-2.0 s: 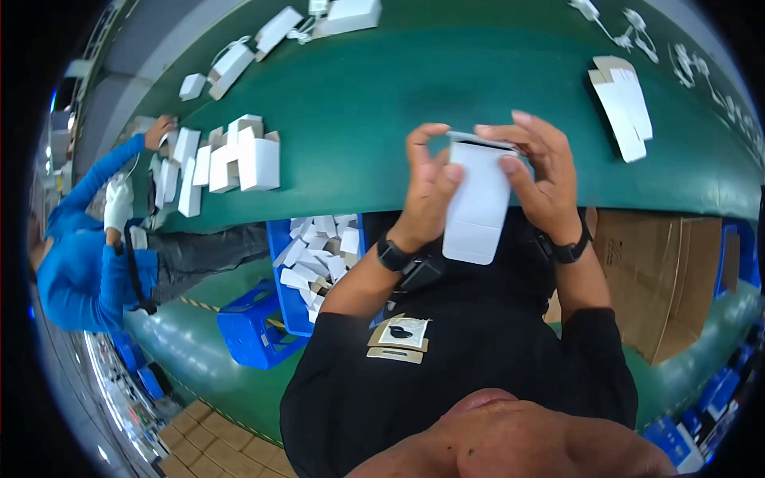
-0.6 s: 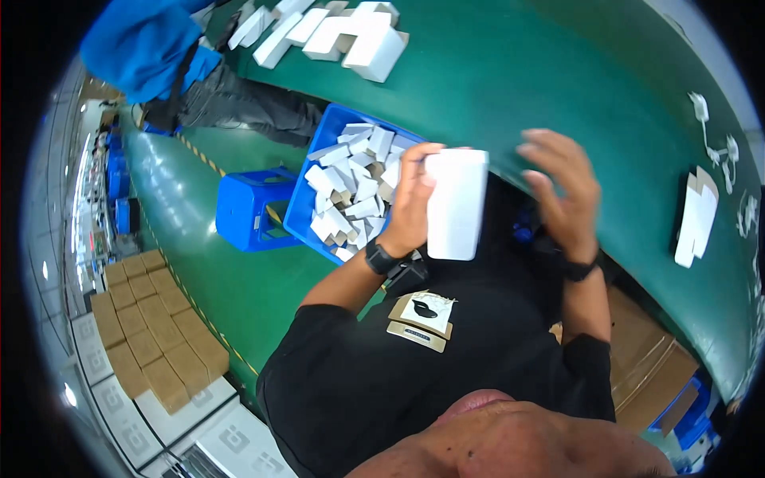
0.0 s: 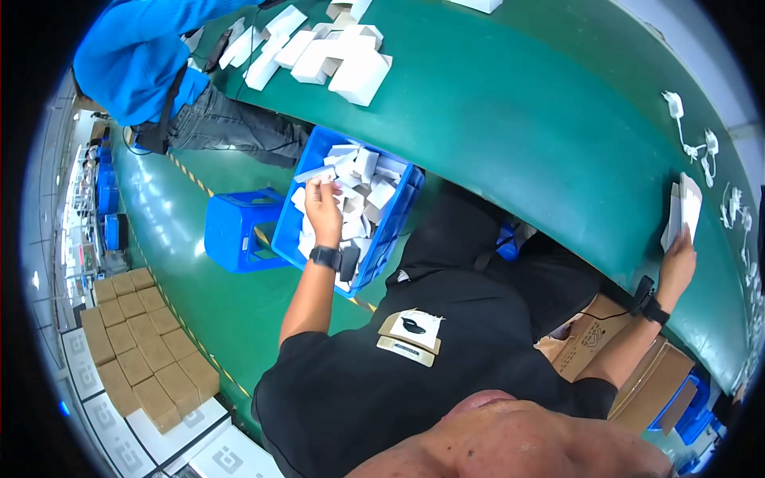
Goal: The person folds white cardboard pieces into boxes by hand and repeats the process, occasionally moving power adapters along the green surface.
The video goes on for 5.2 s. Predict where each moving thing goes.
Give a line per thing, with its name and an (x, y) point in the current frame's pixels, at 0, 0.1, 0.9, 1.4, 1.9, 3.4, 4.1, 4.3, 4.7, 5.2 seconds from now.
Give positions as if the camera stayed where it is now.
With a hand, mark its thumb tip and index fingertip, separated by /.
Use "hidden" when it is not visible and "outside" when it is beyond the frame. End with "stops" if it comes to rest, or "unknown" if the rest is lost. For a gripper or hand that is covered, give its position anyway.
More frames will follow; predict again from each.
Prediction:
white cardboard box: (686, 210) (682, 210) (571, 189) (547, 194) (548, 208) hidden hidden hidden hidden hidden
white cardboard box: hidden hidden (703, 197) (703, 197) (703, 197) (639, 139) (640, 179) (623, 184) (621, 181) (561, 185)
left hand: (330, 181)/(333, 178) (377, 181)/(378, 170) (573, 190)/(566, 126) (545, 170)/(529, 112) (548, 195)/(550, 142) (615, 197)/(610, 128) (567, 170)/(574, 125) (557, 170)/(557, 126) (554, 191)/(556, 125) (504, 188)/(515, 157)
right hand: (680, 232)/(690, 224) (679, 231)/(689, 219) (605, 198)/(614, 175) (590, 170)/(580, 163) (579, 181)/(567, 168) (615, 193)/(624, 180) (609, 172)/(617, 155) (588, 187)/(589, 168) (587, 175)/(582, 166) (556, 205)/(547, 173)

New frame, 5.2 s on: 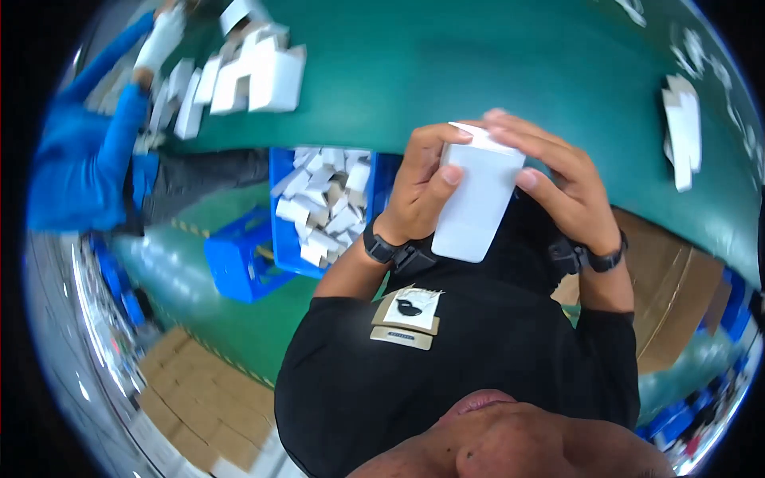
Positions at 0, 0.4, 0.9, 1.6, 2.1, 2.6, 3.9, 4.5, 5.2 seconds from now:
white cardboard box: (478, 194) (297, 201) hidden hidden hidden hidden hidden hidden hidden
white cardboard box: (683, 129) (692, 125) (499, 106) (557, 134) (565, 158) (552, 165) (496, 62) outside outside
white cardboard box: hidden hidden (688, 119) (688, 119) (688, 119) (688, 119) (688, 119) (693, 129) outside
left hand: (449, 177)/(455, 134) (274, 199)/(271, 196) (492, 211)/(451, 121) (536, 176)/(544, 112) (563, 199)/(552, 92) (532, 165)/(518, 77) (473, 34)/(458, 2) outside (583, 15)/outside
right hand: (520, 178)/(500, 142) (681, 142)/(695, 132) (551, 168)/(545, 133) (588, 146)/(608, 106) (589, 151)/(603, 134) (584, 152)/(591, 106) (630, 98)/(637, 66) (693, 155)/(700, 148) (573, 42)/(580, 17)

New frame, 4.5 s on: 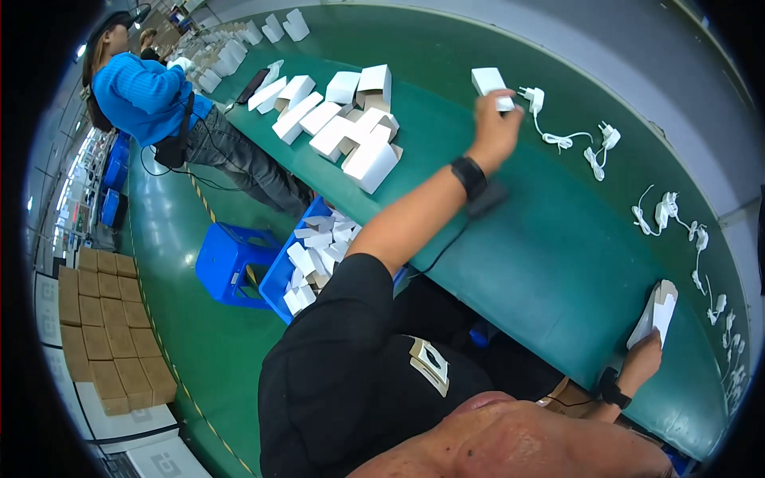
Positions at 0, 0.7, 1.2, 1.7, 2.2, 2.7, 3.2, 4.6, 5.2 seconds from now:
white cardboard box: (491, 87) (484, 60) stops
white cardboard box: (654, 314) (600, 186) (592, 231) (581, 246) (594, 224) (594, 217) (546, 137) (536, 72) (536, 72)
white cardboard box: hidden (680, 247) (680, 247) (680, 247) (680, 247) (680, 247) (654, 302) (625, 243) (587, 259)
left hand: (518, 110)/(510, 97) (599, 215)/(606, 179) (601, 216)/(609, 194) (592, 227)/(595, 202) (592, 218)/(602, 186) (596, 195)/(601, 179) (580, 158)/(585, 150) (601, 269)/(616, 247) (594, 242)/(601, 222)
right hand: (645, 334)/(654, 330) (583, 230)/(597, 215) (617, 244)/(624, 233) (616, 246)/(617, 227) (614, 215)/(610, 206) (613, 212)/(611, 193) (644, 314)/(659, 314) (622, 263)/(625, 251) (618, 254)/(613, 237)

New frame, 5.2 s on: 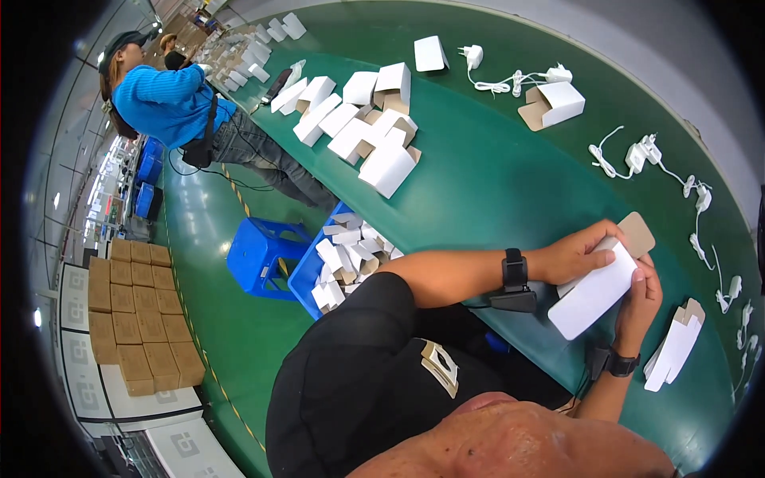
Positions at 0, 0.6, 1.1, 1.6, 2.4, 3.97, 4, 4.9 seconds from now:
white cardboard box: (598, 282) (616, 231) (612, 233) (612, 159) (575, 56) stops
white cardboard box: (674, 345) (674, 345) (674, 345) (678, 298) (675, 188) (635, 222) (635, 222) (631, 227)
left hand: (611, 261)/(622, 239) (617, 223)/(631, 193) (616, 209)/(630, 191) (619, 181)/(638, 170) (635, 148)/(639, 150) (618, 210)/(622, 167) (618, 212)/(622, 167) (616, 214)/(631, 187)
right hand: (638, 274)/(635, 255) (643, 225)/(641, 213) (641, 227)/(636, 211) (660, 312)/(677, 311) (648, 191)/(650, 195) (640, 222)/(640, 212) (638, 222)/(638, 213) (635, 229)/(635, 211)

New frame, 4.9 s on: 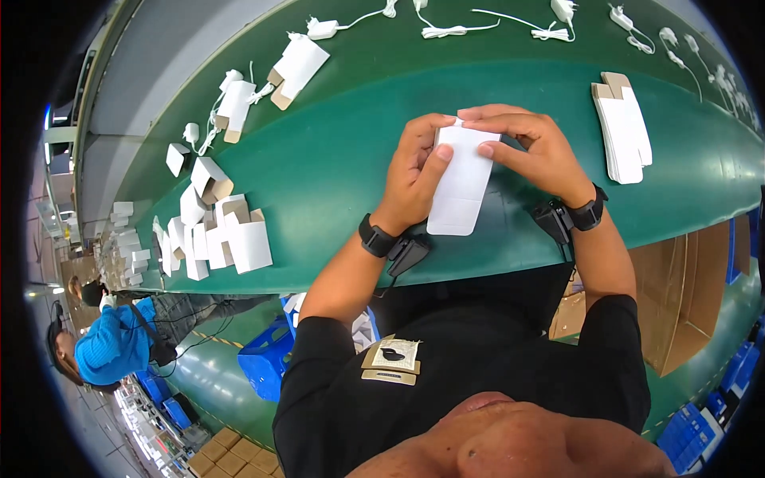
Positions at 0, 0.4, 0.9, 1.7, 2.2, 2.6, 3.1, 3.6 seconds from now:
white cardboard box: (460, 179) (358, 39) (334, 39) stops
white cardboard box: (623, 127) (621, 120) (637, 100) (504, 117) (475, 116) (466, 152) (495, 151) (510, 151)
left hand: (451, 156)/(444, 108) (370, 60)/(351, 24) (501, 110)/(495, 71) (441, 100)/(477, 81) (420, 106)/(443, 92) (445, 124)/(445, 98) (479, 135)/(447, 86) (479, 130)/(478, 101)
right hand: (486, 148)/(470, 129) (604, 133)/(620, 104) (612, 118)/(616, 118) (485, 67)/(479, 47) (481, 105)/(486, 86) (484, 115)/(471, 88) (505, 113)/(495, 107) (518, 118)/(501, 112)

